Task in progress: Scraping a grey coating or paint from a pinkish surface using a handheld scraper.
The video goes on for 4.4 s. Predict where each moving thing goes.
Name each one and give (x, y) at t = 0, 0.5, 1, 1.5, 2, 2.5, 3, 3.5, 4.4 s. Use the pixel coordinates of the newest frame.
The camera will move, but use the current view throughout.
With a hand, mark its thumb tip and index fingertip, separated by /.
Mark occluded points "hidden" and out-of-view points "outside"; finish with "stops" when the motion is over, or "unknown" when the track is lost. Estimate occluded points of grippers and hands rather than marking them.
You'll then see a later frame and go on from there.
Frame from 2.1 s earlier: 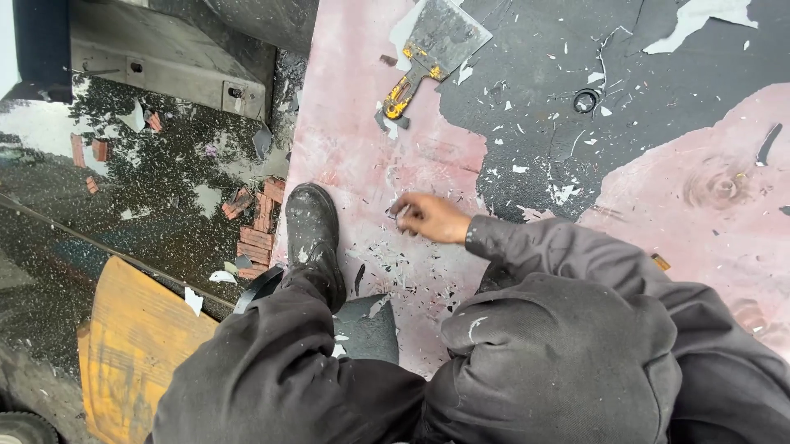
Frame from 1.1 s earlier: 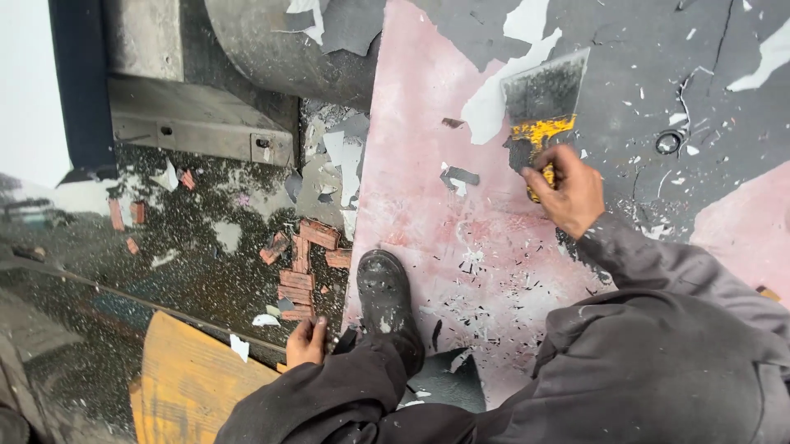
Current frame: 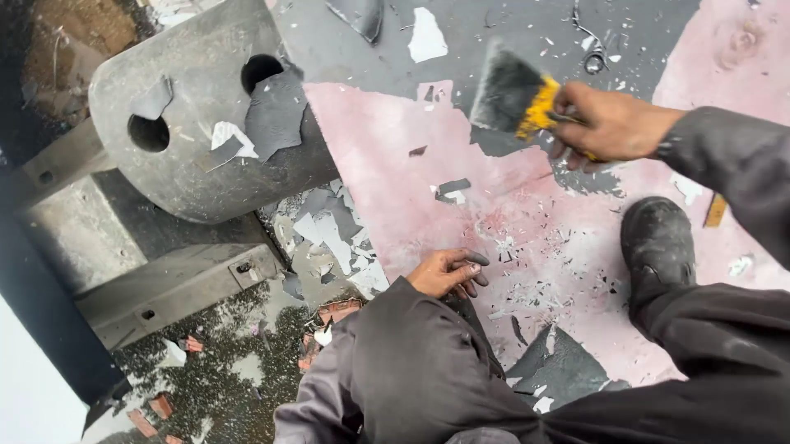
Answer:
wide metal scraper with yellow handle: (533, 106) (560, 188) (498, 207) (504, 183) (500, 181) (500, 182) (499, 188) (505, 137) (495, 166)
left hand: (474, 268)/(484, 263) (493, 242)/(501, 253) (467, 205)/(481, 216) (490, 177)/(489, 191) (482, 172)/(482, 185) (477, 184)/(488, 197) (488, 172)/(482, 190) (491, 124)/(487, 147) (473, 146)/(477, 163)
right hand: (547, 137)/(551, 129) (575, 202)/(583, 200) (499, 213)/(491, 213) (501, 189)/(489, 201) (499, 184)/(491, 193) (495, 201)/(488, 200) (498, 193)/(487, 203) (502, 145)/(494, 160) (490, 179)/(479, 188)

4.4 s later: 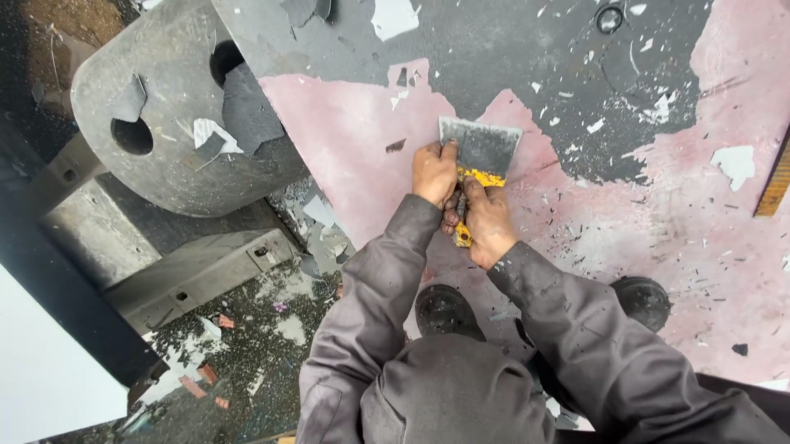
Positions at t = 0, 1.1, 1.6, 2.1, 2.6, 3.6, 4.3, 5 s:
wide metal scraper with yellow handle: (475, 169) (372, 82) (481, 119) (426, 70) (368, 108) (362, 112) (368, 86) (365, 124)
left hand: (453, 143)/(459, 162) (345, 213)/(363, 204) (201, 136)/(220, 132) (335, 138)/(349, 166) (220, 195)/(228, 200) (318, 175)/(340, 176) (357, 109)/(377, 109) (335, 159)/(357, 162)
right hand: (468, 186)/(455, 197) (400, 102)/(413, 92) (496, 134)/(492, 148) (429, 79)/(434, 96) (388, 123)/(389, 129) (365, 116)/(369, 135) (377, 86)/(384, 108) (367, 127)/(374, 150)

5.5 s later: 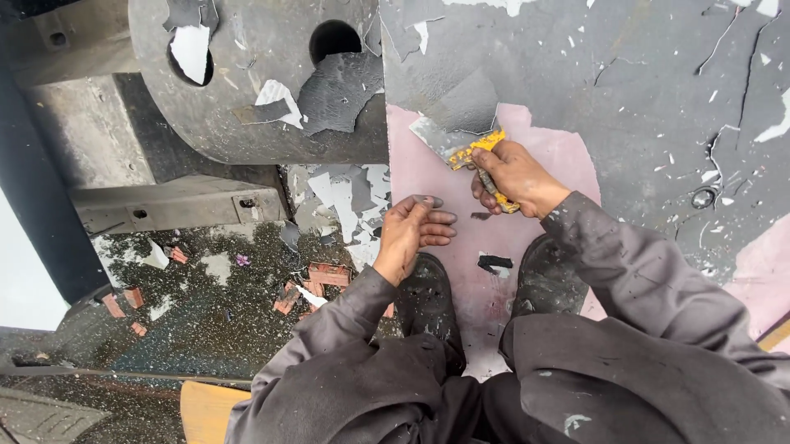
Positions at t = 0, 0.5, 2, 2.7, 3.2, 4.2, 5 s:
wide metal scraper with yellow handle: (469, 147) (450, 133) (494, 174) (486, 183) (484, 126) (509, 211) (509, 187)
left hand: (430, 201)/(440, 204) (387, 182)/(387, 181) (416, 226)/(427, 227) (419, 220)/(430, 223) (416, 215)/(430, 219) (423, 212)/(435, 221) (450, 229)/(457, 232)
right hand: (477, 151)/(474, 171) (457, 123)/(454, 128) (505, 173)/(490, 188) (490, 191)/(476, 206) (490, 131)/(477, 148) (516, 215)/(499, 226) (517, 200)/(501, 215)

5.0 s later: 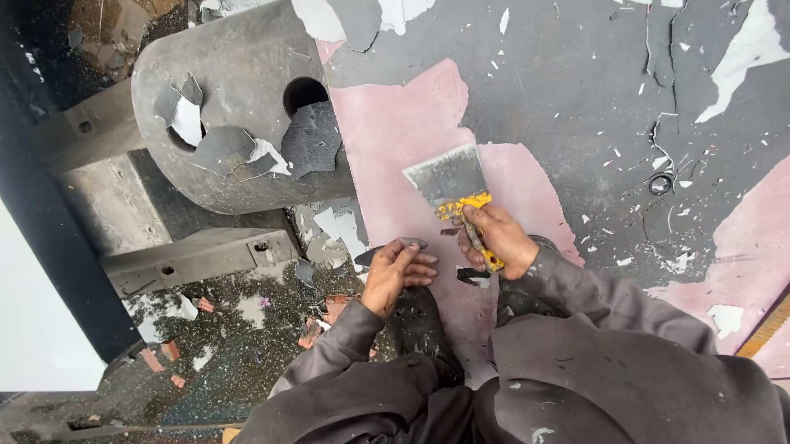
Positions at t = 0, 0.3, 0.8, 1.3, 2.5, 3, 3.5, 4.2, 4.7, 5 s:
wide metal scraper with yellow handle: (458, 199) (558, 32) (504, 134) (461, 193) (563, 78) (450, 120) (456, 148) (331, 127) (425, 179) (457, 148)
left hand: (413, 245)/(422, 247) (403, 253)/(415, 254) (411, 250)/(422, 252) (413, 248)/(423, 251) (411, 268)/(423, 271) (415, 250)/(426, 250) (398, 251)/(409, 251) (371, 246)/(384, 246) (399, 216)/(417, 216) (397, 214)/(414, 216)
right hand: (467, 210)/(457, 226) (545, 65)/(525, 86) (510, 156)/(499, 174) (466, 204)/(453, 218) (543, 122)/(527, 141) (460, 130)/(455, 151) (462, 152)/(462, 174) (341, 133)/(350, 148) (432, 197)/(425, 212) (466, 161)/(460, 179)

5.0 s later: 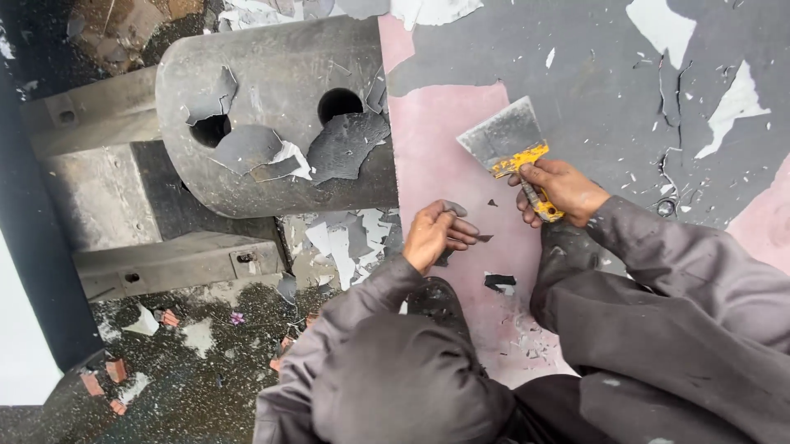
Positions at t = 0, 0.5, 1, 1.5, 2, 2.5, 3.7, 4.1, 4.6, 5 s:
wide metal scraper with yellow handle: (515, 153) (449, 70) (437, 59) (470, 49) (400, 121) (390, 72) outside (446, 66) outside outside
left hand: (451, 210)/(465, 213) (422, 207)/(437, 213) (403, 133)/(415, 141) (338, 138)/(332, 132) (385, 108)/(389, 116) (384, 54)/(382, 75) (421, 98)/(428, 105) (415, 97)/(423, 104) (394, 96)/(404, 100) (397, 100)/(405, 102)
right hand: (524, 165)/(513, 181) (457, 72)/(463, 93) (453, 67)/(455, 87) (481, 67)/(497, 72) (401, 126)/(395, 142) (391, 73)/(382, 91) outside (444, 74)/(431, 90) outside outside

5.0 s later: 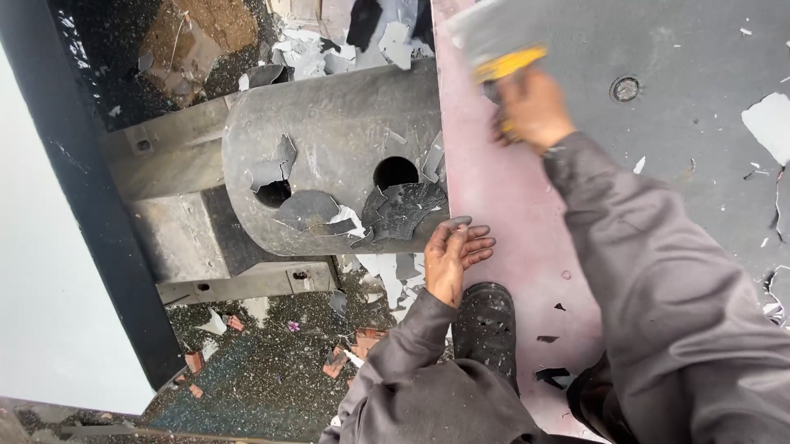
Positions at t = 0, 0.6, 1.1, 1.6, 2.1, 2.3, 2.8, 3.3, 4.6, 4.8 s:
wide metal scraper with yellow handle: (506, 55) (461, 147) (487, 146) (535, 232) (560, 182) (533, 229) (602, 145) (550, 207) (545, 211) (552, 203)
left hand: (459, 226)/(467, 219) (469, 187)/(460, 169) (479, 164)/(492, 165) (547, 228)/(553, 250) (572, 183)/(581, 208) (544, 225)/(565, 242) (610, 147)/(608, 186) (555, 205)/(562, 221) (558, 199)/(572, 210) (561, 199)/(566, 213)
right hand: (505, 84)/(506, 91) (471, 161)/(455, 168) (494, 163)/(482, 173) (541, 248)/(523, 260) (566, 206)/(548, 225) (537, 250)/(520, 264) (603, 173)/(581, 192) (549, 225)/(529, 238) (551, 224)/(533, 243) (558, 220)/(540, 238)

